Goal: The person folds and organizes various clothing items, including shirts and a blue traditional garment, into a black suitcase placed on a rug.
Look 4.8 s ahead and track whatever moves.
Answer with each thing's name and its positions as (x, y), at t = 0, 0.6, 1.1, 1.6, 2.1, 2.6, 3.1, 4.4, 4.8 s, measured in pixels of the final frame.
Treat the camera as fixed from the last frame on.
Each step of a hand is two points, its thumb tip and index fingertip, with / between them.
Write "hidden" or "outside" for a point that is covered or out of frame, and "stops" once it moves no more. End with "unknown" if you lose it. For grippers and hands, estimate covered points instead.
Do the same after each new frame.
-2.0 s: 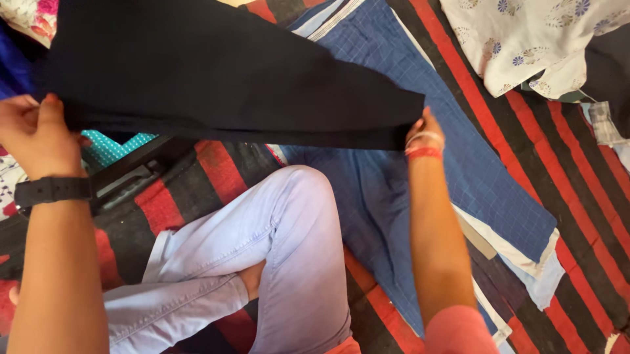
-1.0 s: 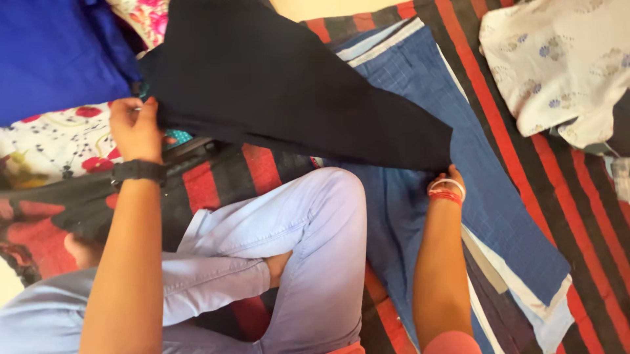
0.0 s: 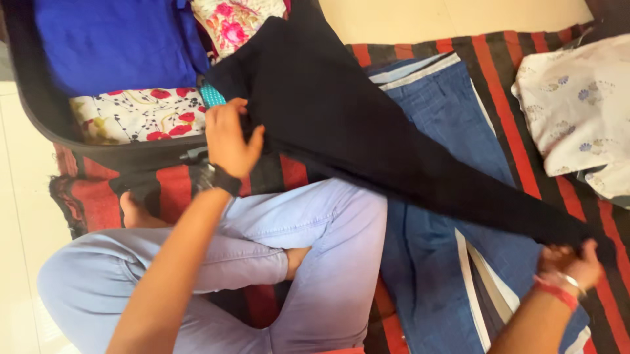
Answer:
black leggings: (369, 138) (380, 149) (382, 159) (381, 169) (335, 136) (337, 140) (328, 137) (327, 125) (334, 124)
left hand: (262, 127)/(249, 100) (375, 206)/(394, 176) (415, 227)/(430, 199) (426, 249)/(425, 206) (426, 246)/(419, 243) (419, 259)/(421, 242) (352, 127)/(335, 110) (239, 92)/(226, 106) (246, 93)/(225, 80)
right hand: (601, 234)/(579, 239) outside/(623, 263) unknown

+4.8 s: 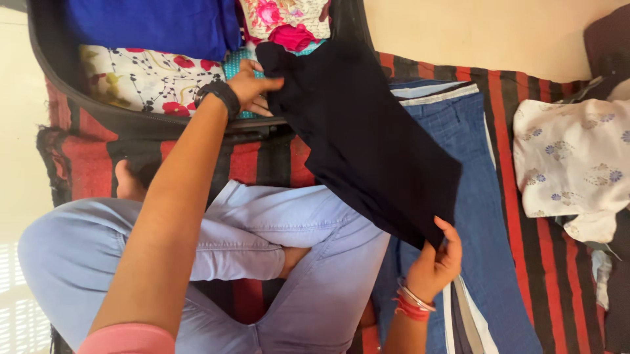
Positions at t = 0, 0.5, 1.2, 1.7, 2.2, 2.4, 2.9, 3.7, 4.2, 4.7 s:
black leggings: (362, 138) (351, 176) (340, 187) (339, 201) (332, 182) (330, 140) (311, 133) (296, 134) (295, 132) (304, 132)
left hand: (277, 87)/(257, 70) (316, 240)/(356, 184) (328, 252)/(366, 224) (301, 238)/(343, 208) (292, 230)/(328, 207) (291, 190)/(302, 183) (270, 161)/(281, 159) (258, 161)/(264, 153) (262, 161)/(258, 142) (259, 158)/(268, 151)
right hand: (430, 238)/(438, 220) (397, 291)/(409, 271) (422, 255)/(432, 229) (431, 279)/(433, 267) (453, 217)/(447, 202) (428, 122)/(428, 115) (364, 148)/(366, 139) (359, 158)/(369, 160) (376, 151)/(376, 150) (389, 153)/(387, 152)

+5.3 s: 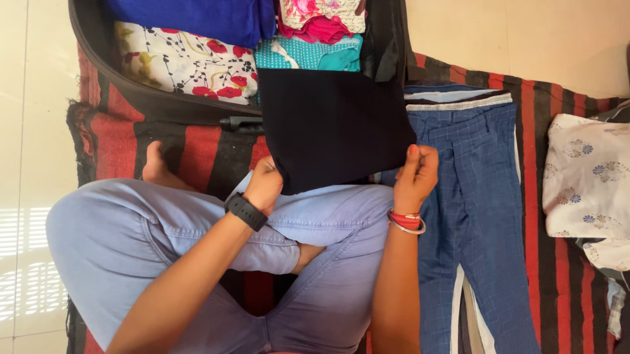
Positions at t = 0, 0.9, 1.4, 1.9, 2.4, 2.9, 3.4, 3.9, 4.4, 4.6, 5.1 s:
black leggings: (337, 129) (329, 123) (323, 119) (324, 123) (323, 114) (329, 107) (323, 124) (318, 127) (327, 152) (325, 168) (314, 164)
left hand: (292, 164)/(301, 163) (291, 157)/(302, 156) (278, 137)/(281, 122) (276, 123)/(277, 106) (273, 116)/(282, 116) (297, 146)/(259, 123) (298, 140)/(297, 120) (274, 132)/(281, 123) (280, 148)/(292, 140) (284, 158)/(289, 142) (271, 142)/(292, 139)
right hand: (415, 148)/(412, 155) (374, 130)/(383, 131) (384, 108)/(385, 119) (355, 59)/(368, 80) (377, 49)/(383, 74) (390, 45)/(391, 63) (374, 82)/(392, 77) (373, 128)/(370, 117) (365, 151)/(372, 140) (366, 171)/(367, 167) (310, 141)/(321, 117)

